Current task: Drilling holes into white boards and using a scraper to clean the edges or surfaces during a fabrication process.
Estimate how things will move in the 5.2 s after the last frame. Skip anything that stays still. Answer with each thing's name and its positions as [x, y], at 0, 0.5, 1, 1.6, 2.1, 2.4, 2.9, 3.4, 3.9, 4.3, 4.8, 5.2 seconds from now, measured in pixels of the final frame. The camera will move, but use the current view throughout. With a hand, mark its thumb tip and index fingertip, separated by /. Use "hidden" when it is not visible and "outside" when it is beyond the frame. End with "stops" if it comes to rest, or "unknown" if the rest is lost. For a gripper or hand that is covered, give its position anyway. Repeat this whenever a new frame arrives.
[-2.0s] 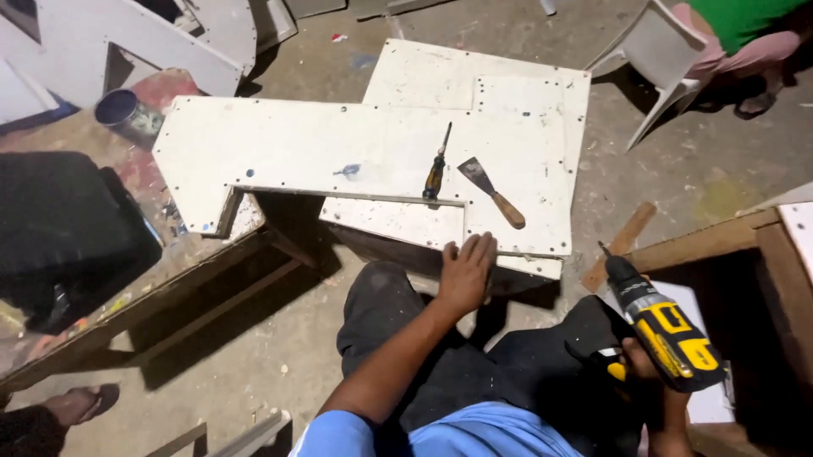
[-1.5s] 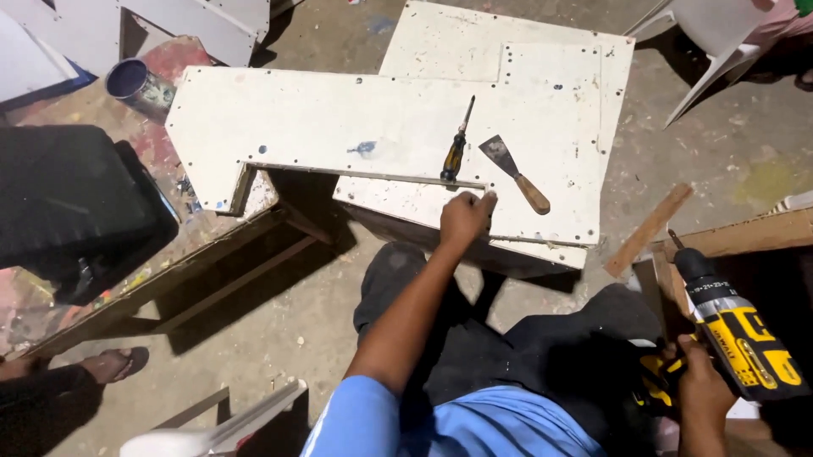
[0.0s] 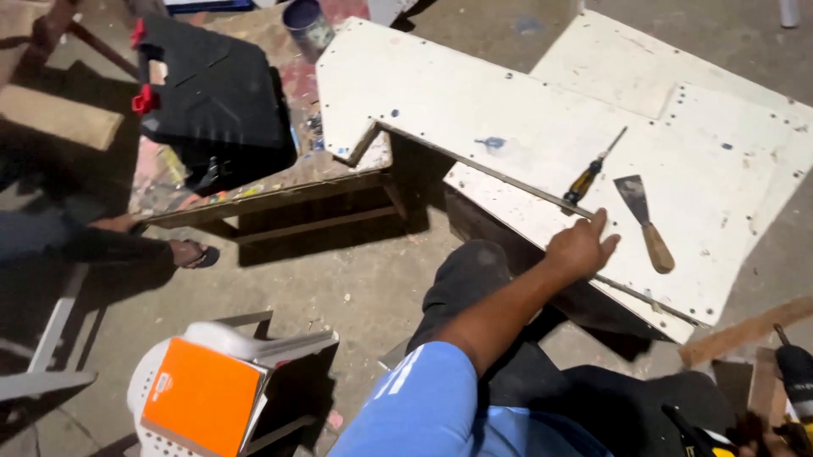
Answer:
yellow and black cordless drill: [794, 387] [798, 404] [803, 422] [792, 444] [801, 453] [799, 455] outside outside [778, 314] [742, 256] [734, 244] [697, 262]
left hand: [617, 237]/[603, 213] [611, 241]/[603, 216] [596, 261]/[597, 244] [583, 284]/[598, 268] [577, 268]/[586, 256] [598, 250]/[587, 242] [602, 241]/[605, 216] [604, 247]/[607, 220] [602, 249]/[603, 223] stops

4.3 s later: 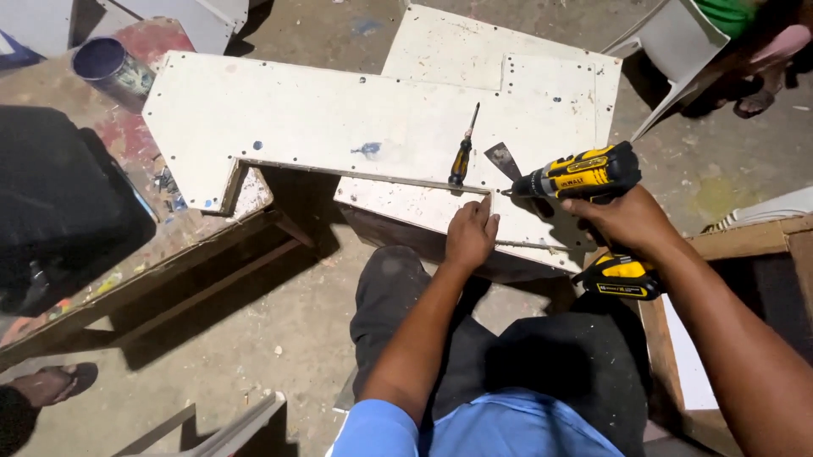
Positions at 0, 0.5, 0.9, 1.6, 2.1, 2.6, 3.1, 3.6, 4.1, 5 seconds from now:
yellow and black cordless drill: [594, 190] [587, 182] [567, 204] [562, 157] [559, 148] [556, 145] [557, 145] [564, 142] [566, 138] [636, 120]
left hand: [495, 216]/[488, 195] [496, 217]/[488, 196] [496, 218]/[489, 196] [496, 218]/[488, 198] [496, 219]/[487, 201] [494, 220]/[486, 202] [494, 219]/[485, 202] [492, 217]/[486, 200] [493, 216]/[488, 199] [499, 207]/[503, 182]
right hand: [565, 203]/[570, 199] [560, 193]/[564, 185] [561, 231]/[561, 199] [559, 190]/[551, 167] [541, 173]/[550, 164] [562, 182]/[550, 169] [559, 178]/[555, 175] [569, 178]/[573, 177] [572, 175]/[576, 173] [627, 160]/[627, 149]

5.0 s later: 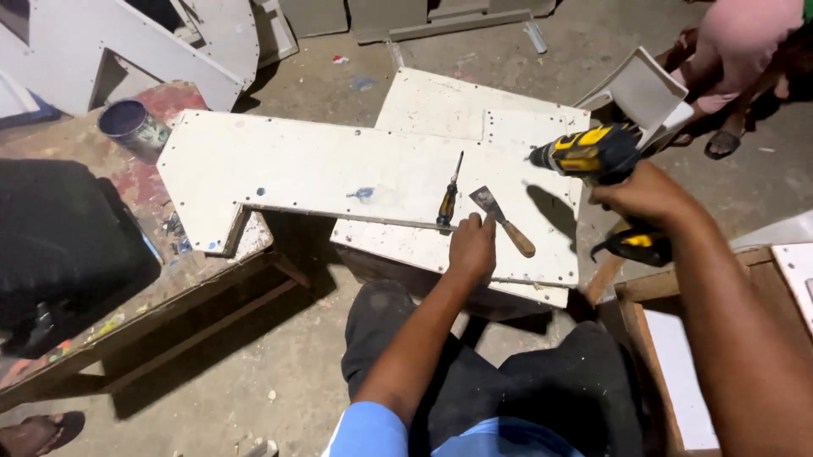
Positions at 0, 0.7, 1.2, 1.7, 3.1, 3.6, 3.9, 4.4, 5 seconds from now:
yellow and black cordless drill: [600, 163] [521, 159] [531, 165] stops
wooden-handled metal scraper: [503, 221] [503, 221] [497, 212] [529, 251] [499, 232] [505, 268] [518, 248] [531, 230] [531, 225]
left hand: [486, 242]/[489, 219] [493, 234]/[485, 229] [474, 202]/[473, 208] [394, 175]/[389, 182] [402, 175]/[397, 184] [404, 173]/[400, 179] [399, 173]/[395, 177] [398, 173]/[393, 177] [400, 173]/[398, 183]
right hand: [594, 198]/[595, 188] [532, 183]/[535, 152] [500, 226]/[510, 206] [513, 235]/[517, 241] [493, 220]/[504, 225] [490, 236]/[487, 243] [512, 243]/[511, 236] [513, 244]/[505, 227] [513, 243]/[513, 239]

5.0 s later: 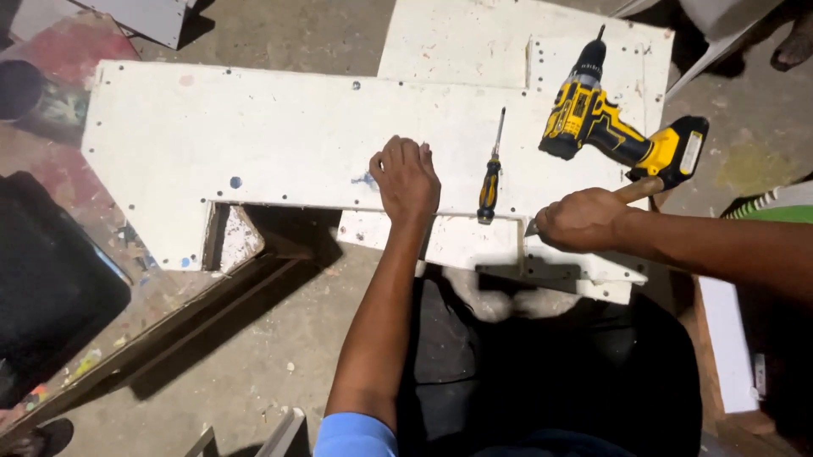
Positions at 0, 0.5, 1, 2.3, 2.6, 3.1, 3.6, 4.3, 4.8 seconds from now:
yellow and black cordless drill: [602, 127] [602, 127] [602, 127] [602, 127] [593, 127] [757, 277] [616, 334] [583, 345] [625, 292]
wooden-handled metal scraper: [591, 207] [585, 237] [576, 248] [567, 207] stops
left hand: [423, 146]/[418, 156] [416, 145]/[413, 160] [416, 147]/[413, 163] [409, 150]/[408, 156] [408, 152]/[406, 155] [394, 148]/[395, 141] [517, 257]/[522, 249] [536, 252]/[546, 250] [541, 227]/[536, 211]
right hand: [566, 229]/[566, 223] [551, 214]/[556, 215] [543, 222]/[543, 236] [572, 175]/[581, 130] [594, 148]/[609, 92] [705, 304]/[739, 267] [627, 422]/[641, 398] [596, 373]/[599, 319] [603, 314]/[626, 281]

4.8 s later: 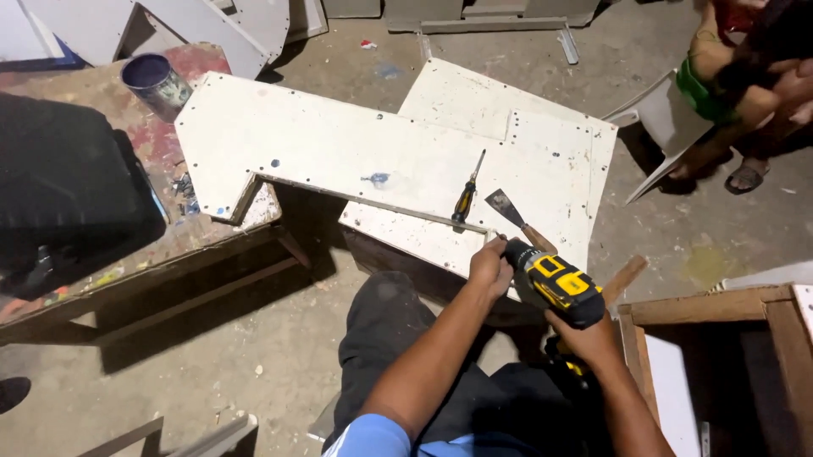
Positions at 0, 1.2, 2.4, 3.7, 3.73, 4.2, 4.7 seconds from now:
yellow and black cordless drill: [561, 292] [550, 184] [565, 177] [559, 179] [558, 180] [561, 181] [670, 369]
left hand: [505, 244]/[504, 235] [547, 157]/[549, 151] [566, 152]/[565, 149] [553, 152]/[556, 149] [551, 152]/[556, 150] [541, 158]/[538, 138] [498, 258]/[495, 233]
right hand: [543, 308]/[565, 289] [549, 223]/[554, 224] [557, 218]/[564, 216] [543, 242]/[556, 230] [543, 243]/[556, 231] [550, 226]/[562, 226] [634, 377]/[646, 359]

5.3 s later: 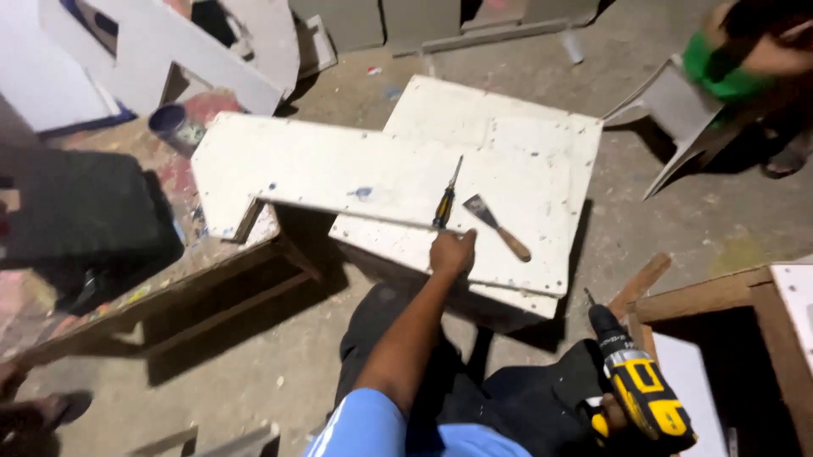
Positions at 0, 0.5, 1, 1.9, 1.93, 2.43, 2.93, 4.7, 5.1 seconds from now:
yellow and black cordless drill: [638, 387] [648, 395] [657, 402] [663, 392] [665, 392] [661, 389] [668, 392] [685, 375] [592, 255]
left hand: [474, 231]/[460, 246] [467, 234]/[462, 244] [454, 254]/[459, 249] [467, 275]/[455, 283] [466, 276]/[455, 283] [456, 265]/[461, 257] [455, 262]/[455, 228] [450, 193]/[439, 181] [451, 225]/[422, 186]
right hand: [592, 404]/[602, 392] [605, 405]/[616, 402] [613, 407]/[623, 401] [627, 395]/[641, 390] [627, 394]/[639, 391] [621, 384]/[657, 380] [628, 392]/[642, 396] [643, 381]/[638, 389] [565, 270]/[579, 257]

